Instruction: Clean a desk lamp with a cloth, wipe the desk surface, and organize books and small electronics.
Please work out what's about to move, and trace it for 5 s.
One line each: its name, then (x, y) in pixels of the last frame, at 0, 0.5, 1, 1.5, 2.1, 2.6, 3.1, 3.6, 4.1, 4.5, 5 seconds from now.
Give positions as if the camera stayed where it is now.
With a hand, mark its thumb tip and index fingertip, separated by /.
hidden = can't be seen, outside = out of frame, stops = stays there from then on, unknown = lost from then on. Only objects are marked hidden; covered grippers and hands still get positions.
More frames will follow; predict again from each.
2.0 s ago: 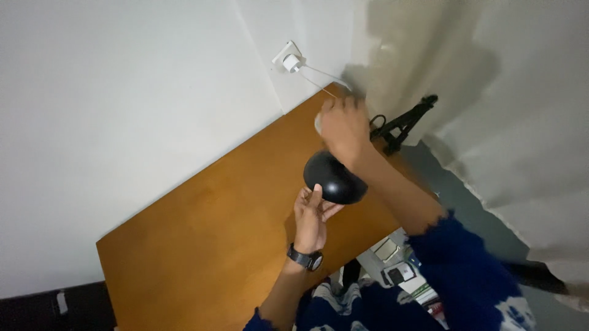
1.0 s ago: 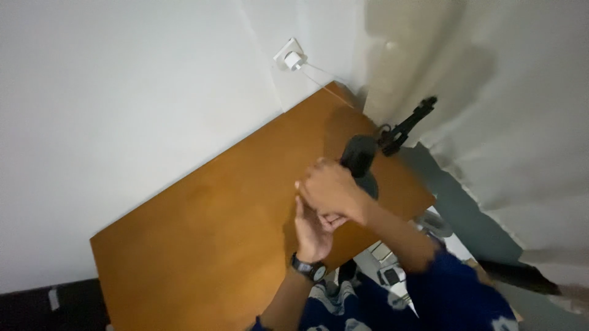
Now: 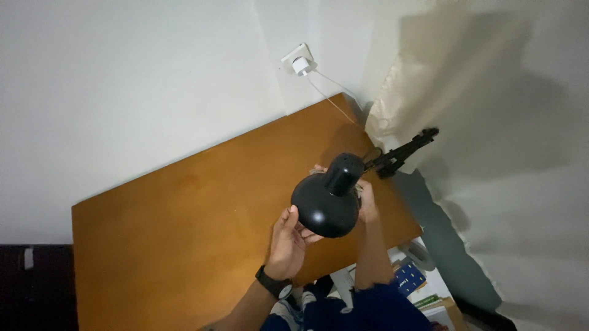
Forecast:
black swing-arm desk lamp: (331, 195) (324, 202) (300, 214) (300, 214) (304, 203) (305, 212) stops
small beige cleaning cloth: (358, 191) (337, 219) (254, 250) (267, 266) (303, 241) (303, 256) hidden hidden hidden hidden hidden
left hand: (291, 207)/(308, 210) (284, 225)/(294, 230) (252, 226)/(275, 230) (262, 267)/(269, 262) (280, 213)/(302, 205) (273, 224)/(293, 226) (267, 205)/(288, 196) (284, 224)/(310, 217) (285, 221)/(309, 215) (264, 208)/(283, 196) (261, 227)/(297, 235)
right hand: (358, 177)/(348, 179) (315, 241)/(322, 218) (257, 261)/(251, 246) (276, 270)/(280, 264) (310, 203)/(324, 198) (307, 203)/(329, 187) (309, 204)/(325, 192) (311, 203)/(327, 190) (308, 200)/(323, 187) (304, 202)/(323, 184) (305, 204)/(322, 187)

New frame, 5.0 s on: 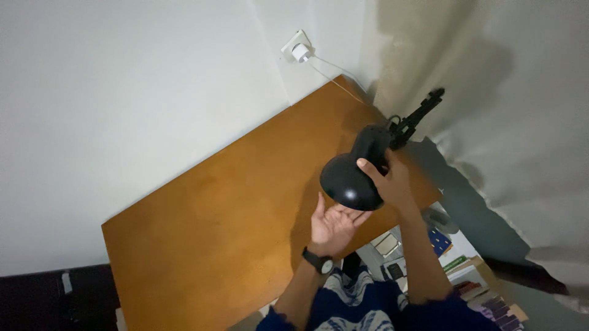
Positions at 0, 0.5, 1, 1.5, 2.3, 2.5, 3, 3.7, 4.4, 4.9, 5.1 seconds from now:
black swing-arm desk lamp: (359, 171) (362, 170) (358, 168) (358, 169) (363, 163) (363, 163) (360, 160) (370, 154) (349, 164) (353, 158) (354, 155)
small beige cleaning cloth: hidden (366, 213) (352, 208) (339, 203) (357, 198) (397, 192) (372, 172) (359, 160) (366, 130) (371, 159) (379, 152)
left hand: (319, 193)/(357, 193) (314, 190)/(345, 189) (326, 172)/(353, 162) (309, 187)/(334, 182) (353, 206)/(360, 209) (358, 200)/(366, 195) (331, 185)/(345, 194) (341, 184)/(348, 189) (327, 185)/(332, 197) (326, 182)/(335, 191) (326, 173)/(333, 182)
right hand: (362, 162)/(371, 146) (365, 163)/(374, 153) (362, 159)/(370, 150) (361, 159)/(369, 146) (358, 212)/(369, 189) (419, 198)/(424, 183) (360, 193)/(359, 174) (351, 177)/(341, 162) (353, 156)/(348, 139) (375, 149)/(359, 146) (369, 162)/(372, 153)

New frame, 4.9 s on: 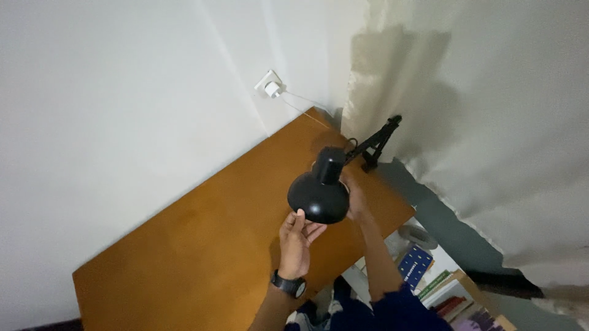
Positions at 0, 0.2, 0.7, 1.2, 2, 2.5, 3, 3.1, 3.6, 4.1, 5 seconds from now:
black swing-arm desk lamp: (322, 188) (324, 183) (316, 170) stops
small beige cleaning cloth: (346, 187) (348, 179) (384, 183) (368, 136) (383, 146) (378, 141) (379, 149) (375, 153) (412, 142) (386, 150) (396, 163)
left hand: (299, 212)/(309, 221) (299, 204)/(307, 212) (287, 187)/(290, 188) (368, 186)/(351, 178) (358, 165)/(347, 158) (353, 165)/(347, 156) (348, 163)/(340, 157) (348, 163)/(340, 156) (346, 163)/(338, 156) (343, 163)/(340, 156) (358, 164)/(344, 155)
right hand: (348, 176)/(333, 175) (340, 189)/(343, 180) (393, 183)/(393, 176) (377, 142)/(374, 136) (380, 175)/(379, 163) (392, 150)/(387, 140) (391, 143)/(380, 132) (393, 150)/(382, 140) (399, 148)/(401, 143) (375, 159)/(376, 155) (407, 160)/(403, 156)

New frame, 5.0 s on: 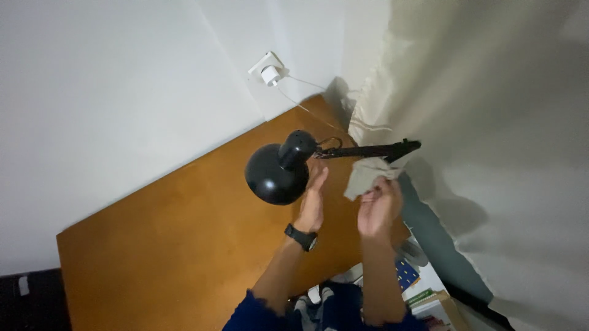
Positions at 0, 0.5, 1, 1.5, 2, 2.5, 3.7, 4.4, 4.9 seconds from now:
small beige cleaning cloth: (369, 176) (376, 141) (408, 168) (381, 165) (383, 166) (387, 156) (384, 177) (389, 164) (437, 146)
left hand: (325, 173)/(316, 158) (322, 167)/(327, 157) (329, 170)/(322, 162) (344, 169)/(330, 161) (349, 165)/(336, 152) (353, 167)/(342, 153) (349, 158)/(339, 145) stops
right hand: (380, 175)/(378, 170) (367, 148)/(365, 145) (424, 174)/(436, 169) (405, 150)/(400, 143) (402, 159)/(396, 157) (389, 156)/(389, 154) (400, 157)/(390, 154) (415, 152)/(408, 150) (441, 155)/(437, 147)

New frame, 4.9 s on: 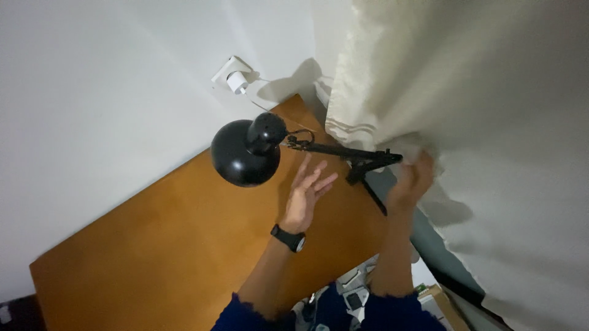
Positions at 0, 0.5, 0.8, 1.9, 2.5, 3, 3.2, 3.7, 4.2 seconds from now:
small beige cleaning cloth: (410, 152) (369, 151) (320, 139) (297, 138) (302, 146) (298, 148) (293, 149) (306, 143) (353, 153)
left hand: (316, 170)/(308, 154) (299, 165)/(317, 159) (301, 167)/(320, 159) (294, 169)/(311, 158) (291, 169)/(309, 156) (291, 171)/(311, 159) (289, 171)/(306, 155) (289, 170)/(310, 158) (287, 172)/(299, 161)
right hand: (415, 161)/(411, 152) (329, 137)/(332, 138) (318, 156)/(319, 145) (301, 132)/(301, 127) (302, 144)/(302, 137) (309, 145)/(303, 133) (299, 148)/(295, 139) (315, 149)/(315, 137) (355, 164)/(352, 153)

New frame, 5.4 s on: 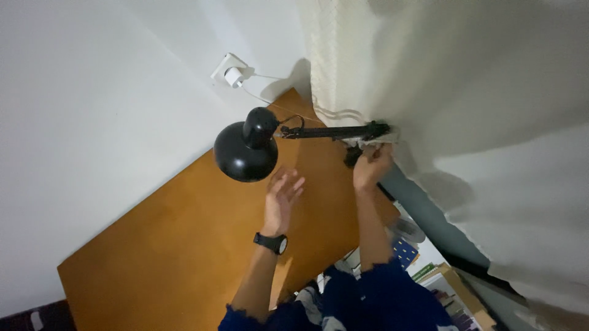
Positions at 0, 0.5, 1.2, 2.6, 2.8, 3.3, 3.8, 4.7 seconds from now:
black swing-arm desk lamp: (251, 144) (251, 144) (261, 153) (236, 204) (236, 204) (243, 205) (238, 201) (245, 198)
small beige cleaning cloth: (377, 141) (362, 149) (313, 161) (257, 247) (247, 253) (251, 224) hidden hidden
left hand: (282, 176)/(287, 166) (268, 185)/(269, 172) (251, 181)/(265, 182) (225, 245)/(247, 238) (227, 265)/(250, 255) (241, 214)/(246, 215) (249, 207)/(261, 195) (221, 213)/(245, 201)
right hand: (373, 142)/(373, 142) (360, 153)/(359, 149) (319, 169)/(320, 158) (269, 258)/(265, 244) (260, 254)/(256, 247) (250, 226)/(269, 199) (237, 210)/(257, 190) (244, 204)/(259, 180)

